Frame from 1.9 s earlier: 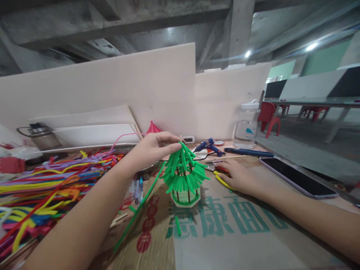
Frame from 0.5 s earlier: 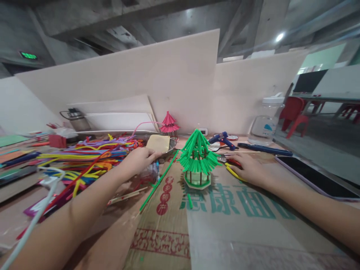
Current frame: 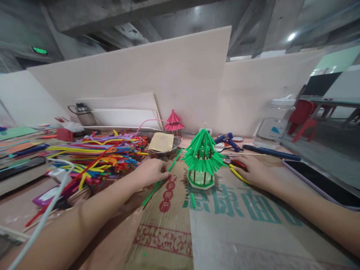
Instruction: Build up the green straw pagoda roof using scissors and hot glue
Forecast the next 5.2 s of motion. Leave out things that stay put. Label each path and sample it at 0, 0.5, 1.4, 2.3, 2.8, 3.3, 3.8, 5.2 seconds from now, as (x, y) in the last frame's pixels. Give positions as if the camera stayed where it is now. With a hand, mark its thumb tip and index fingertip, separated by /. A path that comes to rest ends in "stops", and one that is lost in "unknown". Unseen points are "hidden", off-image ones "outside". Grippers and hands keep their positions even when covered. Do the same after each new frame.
green straw pagoda: (202, 159) (202, 159) (204, 159) (217, 147) (214, 148) stops
long green pipe cleaner: (163, 178) (160, 132) (157, 175) (163, 167) (166, 164) (168, 164) (171, 165) (165, 171)
left hand: (170, 173)/(165, 176) (166, 134)/(160, 142) (173, 161)/(172, 162) (183, 159)/(180, 154) (182, 155)/(179, 152) unknown
right hand: (233, 167)/(229, 161) (234, 164)/(231, 160) (211, 184)/(218, 186) (222, 164)/(228, 173) (221, 165)/(226, 173) (221, 164)/(225, 173) (220, 166)/(224, 173) (219, 165)/(216, 167)

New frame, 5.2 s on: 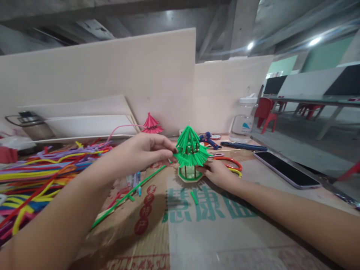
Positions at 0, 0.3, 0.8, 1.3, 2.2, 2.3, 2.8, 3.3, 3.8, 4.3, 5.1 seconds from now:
green straw pagoda: (190, 154) (190, 154) (188, 157) (186, 157) (188, 159) (188, 159) (186, 157) (183, 159) (185, 159) stops
long green pipe cleaner: (133, 191) (133, 191) (133, 191) (140, 180) (186, 178) (204, 154) (245, 166) (215, 189) (221, 184) (226, 183) (243, 98)
left hand: (173, 154)/(175, 154) (178, 156)/(180, 159) (181, 161)/(176, 169) (154, 173)/(152, 173) (197, 148)/(191, 155) (192, 130)/(183, 142) (189, 128)/(190, 131) (183, 128)/(181, 132) (183, 129)/(184, 128) (185, 130)/(184, 134) (184, 125)/(181, 135)
right hand: (199, 168)/(197, 171) (212, 164)/(212, 167) (207, 164)/(217, 172) (200, 173)/(204, 175) (192, 123)/(189, 136) (202, 106)/(196, 120) (201, 130)/(207, 141) (193, 150)/(200, 160) (193, 144)/(202, 155) (193, 141)/(199, 151) (229, 112)/(232, 137)

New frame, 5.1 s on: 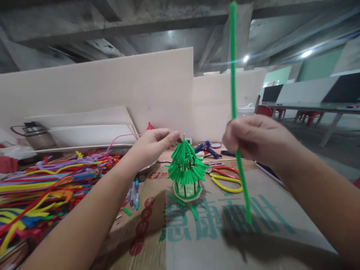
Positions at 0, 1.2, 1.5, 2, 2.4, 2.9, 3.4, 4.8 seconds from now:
green straw pagoda: (186, 170) (186, 172) (186, 172) (186, 171) (186, 172) (186, 172) (190, 172) (178, 162)
long green pipe cleaner: (235, 120) (241, 195) (237, 203) (232, 197) (219, 195) (207, 208) (207, 211) (246, 185)
left hand: (183, 136)/(180, 146) (190, 141)/(188, 143) (190, 142)/(188, 146) (165, 118)/(166, 123) (188, 142)/(187, 139) (188, 142)/(186, 143) (188, 144)/(187, 145) (174, 131)/(172, 136)
right hand: (226, 126)/(231, 150) (195, 144)/(195, 166) (193, 149)/(194, 158) (201, 134)/(201, 144) (197, 142)/(199, 153) (190, 162)/(198, 171) (190, 161)/(197, 170) (213, 152)/(224, 163)

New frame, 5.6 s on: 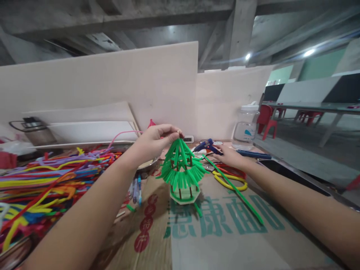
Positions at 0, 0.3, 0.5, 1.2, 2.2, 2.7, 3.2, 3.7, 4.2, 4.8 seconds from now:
green straw pagoda: (183, 171) (182, 173) (183, 171) (183, 170) (189, 169) (193, 169) (199, 173) (203, 178) (192, 173) (187, 166)
blue hot glue gun: (208, 146) (206, 145) (206, 145) (218, 148) (221, 147) (220, 147) (221, 147) (228, 134) (242, 121) (240, 132)
left hand: (183, 134)/(182, 140) (184, 136)/(185, 142) (182, 134)/(184, 139) (181, 136)/(182, 142) (182, 153)/(190, 138) (189, 154)/(191, 143) (192, 158)/(195, 148) (188, 147)/(184, 147) (179, 136)/(175, 139) (185, 135)/(177, 140)
right hand: (212, 155)/(212, 147) (207, 153)/(208, 149) (207, 151)/(208, 149) (214, 153)/(213, 154) (215, 152)/(214, 151) (215, 153)/(215, 153) (214, 153)/(214, 154) (216, 141)/(214, 138) (223, 131)/(222, 128) (229, 141)/(217, 150)

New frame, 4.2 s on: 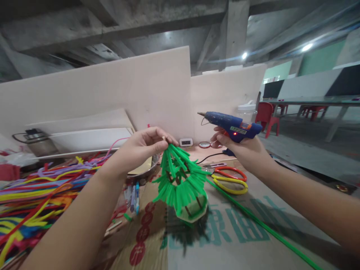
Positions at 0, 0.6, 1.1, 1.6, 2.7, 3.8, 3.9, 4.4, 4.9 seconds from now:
green straw pagoda: (182, 182) (180, 173) (180, 173) (177, 173) (179, 171) (181, 172) stops
blue hot glue gun: (232, 125) (229, 138) (213, 156) (211, 162) (210, 162) (213, 163) (213, 163) (214, 159) (216, 157)
left hand: (170, 143)/(168, 146) (178, 141)/(171, 146) (176, 140)/(174, 144) (177, 140)/(173, 144) (177, 140)/(174, 144) (179, 140)/(176, 144) stops
right hand: (216, 135)/(216, 132) (219, 146)/(210, 155) (201, 170)/(199, 158) (200, 175)/(205, 165) (201, 176)/(203, 165) (202, 177)/(204, 163) (201, 176)/(204, 163) (201, 170)/(206, 160) (202, 169)/(208, 159)

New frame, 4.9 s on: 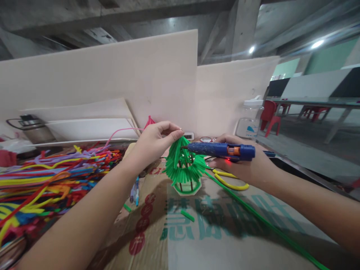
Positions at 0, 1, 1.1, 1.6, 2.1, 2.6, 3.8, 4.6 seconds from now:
blue hot glue gun: (222, 151) (226, 143) (225, 146) (218, 155) (215, 157) (221, 149) stops
right hand: (206, 163)/(212, 153) (212, 153)/(214, 145) (210, 156)/(213, 145) (206, 169)/(207, 151) (205, 171)/(205, 154) (208, 161)/(209, 149) (207, 162)/(211, 147) (208, 160)/(212, 147)

